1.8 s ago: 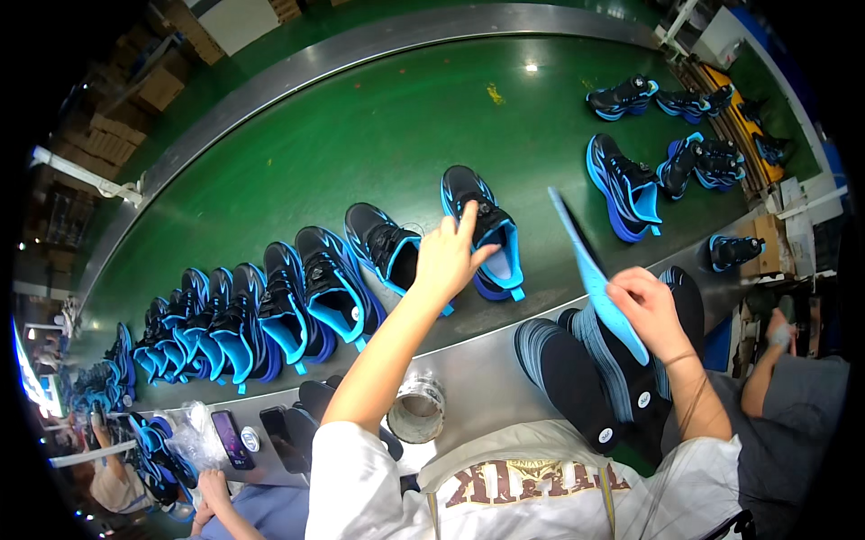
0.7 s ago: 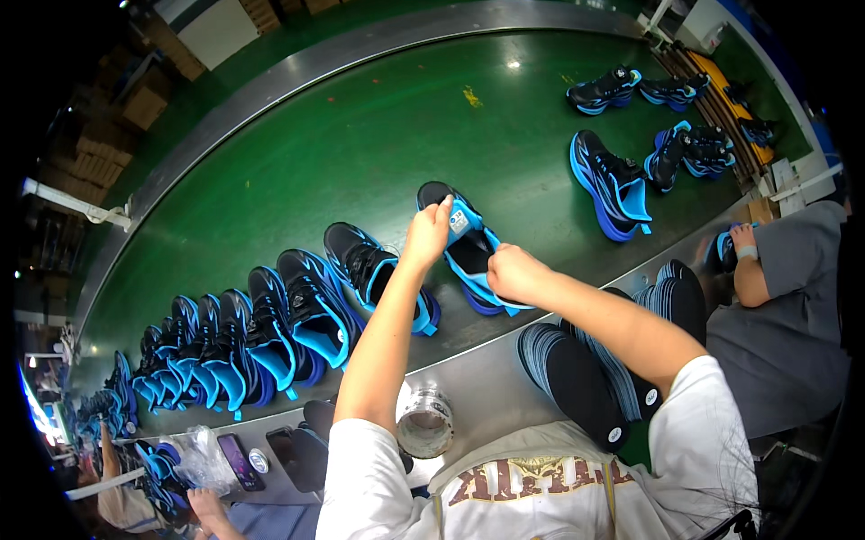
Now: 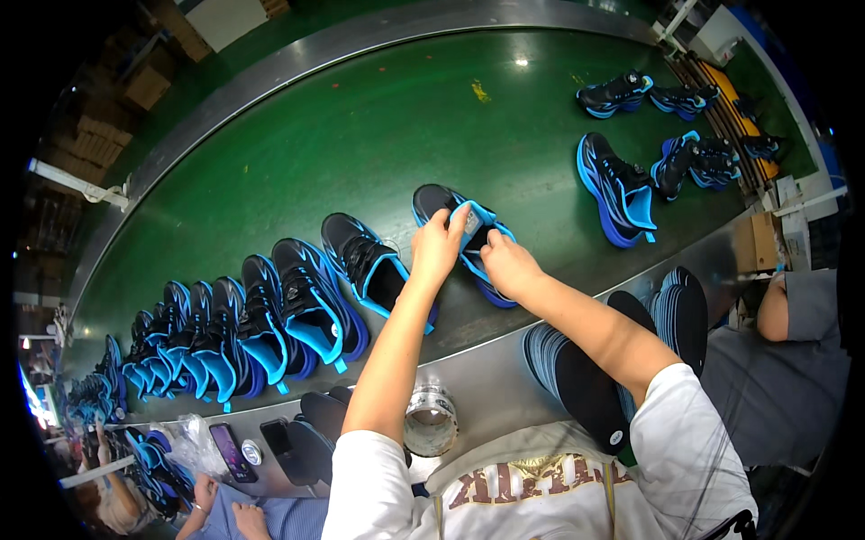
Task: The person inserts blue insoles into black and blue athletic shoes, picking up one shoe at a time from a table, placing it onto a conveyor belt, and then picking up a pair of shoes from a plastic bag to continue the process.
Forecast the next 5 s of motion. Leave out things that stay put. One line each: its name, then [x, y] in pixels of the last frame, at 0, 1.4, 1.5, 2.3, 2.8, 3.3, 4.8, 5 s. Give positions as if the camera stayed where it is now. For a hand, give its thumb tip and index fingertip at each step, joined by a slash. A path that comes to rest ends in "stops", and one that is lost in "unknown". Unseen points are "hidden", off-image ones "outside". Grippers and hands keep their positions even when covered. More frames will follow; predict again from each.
black and blue athletic shoe: [615, 189] [615, 189] [615, 189] [615, 189] [537, 211] [532, 210] [528, 225] [525, 226]
blue insole with black top: [476, 250] [478, 256] [483, 260] [488, 266] stops
blue insole with black top: hidden hidden hidden [609, 375] [609, 375] [612, 365] [541, 228] [539, 228]
left hand: [461, 209]/[448, 232] [453, 224]/[445, 208] [465, 232]/[452, 213] [442, 268]/[430, 274] [451, 296]/[454, 319] [550, 201]/[532, 174] [536, 187]/[517, 203] [535, 188]/[517, 203]
right hand: [487, 263]/[489, 258] [493, 290]/[507, 285] [494, 303]/[515, 298] [608, 254]/[620, 220] [575, 266]/[574, 243] [618, 421]/[637, 390] [539, 247]/[541, 246] [535, 252]/[537, 247]

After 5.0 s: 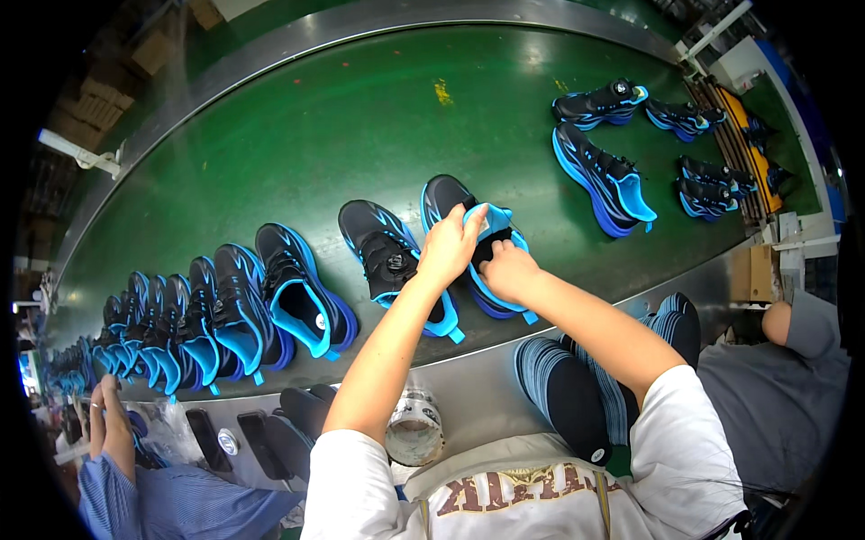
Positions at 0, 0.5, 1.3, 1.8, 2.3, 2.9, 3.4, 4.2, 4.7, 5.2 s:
black and blue athletic shoe: [600, 181] [600, 181] [600, 181] [600, 181] [600, 181] [601, 185] [555, 236] [551, 239] stops
blue insole with black top: [492, 251] [492, 257] [494, 260] [495, 262] [507, 274] stops
blue insole with black top: hidden hidden hidden hidden [651, 356] [651, 356] [660, 359] [649, 287] [550, 246] [541, 249]
open round jar: [414, 428] [414, 428] [414, 428] [414, 428] [414, 428] [471, 418] [501, 408] [531, 393] stops
left hand: [482, 209]/[464, 223] [487, 214]/[467, 220] [502, 233]/[483, 218] [486, 212]/[462, 192] [497, 276]/[485, 251] [485, 427]/[482, 422] [542, 427]/[545, 412] [552, 194]/[533, 185] [552, 204]/[542, 205] [555, 203]/[548, 210]
right hand: [483, 277]/[489, 271] [499, 282]/[486, 261] [462, 252]/[459, 240] [491, 309]/[517, 303] [531, 352]/[528, 331] [618, 224]/[618, 220] [651, 321]/[657, 295] [674, 304]/[668, 302] [563, 264]/[567, 255] [564, 268]/[563, 266]

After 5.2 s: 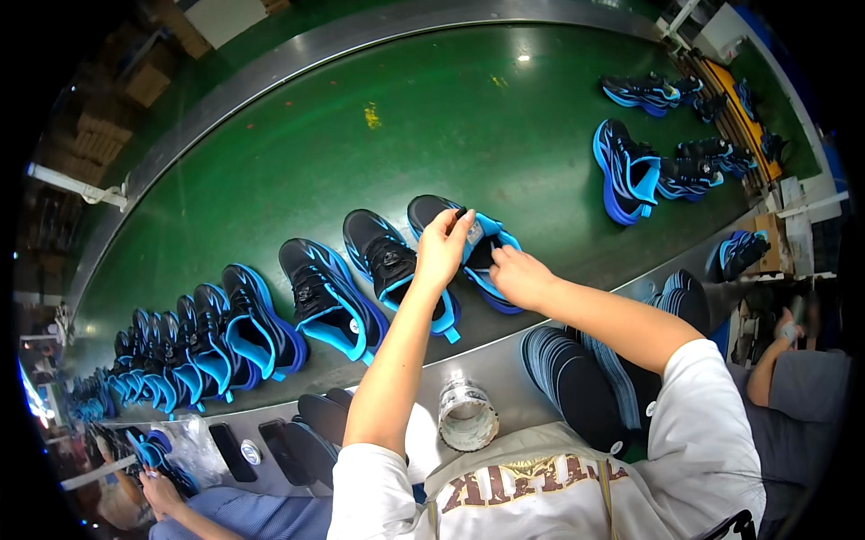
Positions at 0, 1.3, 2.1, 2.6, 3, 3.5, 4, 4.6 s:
black and blue athletic shoe: [624, 171] [624, 171] [624, 171] [587, 195] [556, 224] [540, 222] stops
blue insole with black top: [481, 259] [485, 267] [500, 272] stops
blue insole with black top: hidden hidden [610, 386] [610, 386] [612, 373] [645, 298] [544, 231] [549, 237]
left hand: [471, 215]/[470, 221] [462, 232]/[455, 213] [456, 243]/[458, 228] [464, 253]/[458, 253] [460, 241]/[451, 252] [549, 191]/[531, 172] [533, 180]/[517, 193] [542, 186]/[524, 203]
right hand: [499, 279]/[501, 276] [498, 310]/[521, 304] [552, 297]/[551, 276] [587, 239]/[587, 224] [609, 405]/[622, 360] [664, 350]/[671, 328] [565, 258]/[565, 256] [560, 264]/[568, 251]

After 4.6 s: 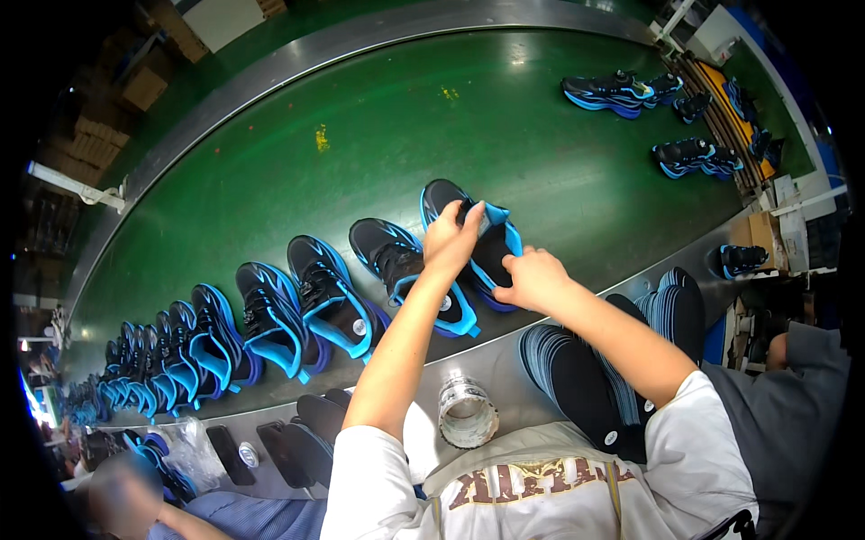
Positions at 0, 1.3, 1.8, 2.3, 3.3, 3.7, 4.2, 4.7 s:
black and blue athletic shoe: [472, 244] [487, 248] [486, 244] [481, 238] [486, 239] [493, 242] [499, 244] [519, 246]
black and blue athletic shoe: hidden [622, 181] [622, 181] [622, 181] [622, 181] [622, 181] [621, 181] [587, 214]
blue insole with black top: [492, 256] [503, 254] hidden hidden [514, 248] [523, 256] stops
left hand: [478, 204]/[464, 222] [488, 219]/[480, 225] [498, 216]/[480, 211] [513, 229]/[497, 214] [498, 239]/[495, 215] [498, 245]/[495, 232] [482, 235]/[476, 230] [444, 195]/[439, 214]
right hand: [501, 285]/[511, 271] [514, 279]/[512, 277] [498, 267]/[483, 251] [470, 256]/[461, 243] [524, 290]/[533, 279] [558, 313]/[551, 292] [620, 228]/[625, 221] [661, 319]/[667, 286]

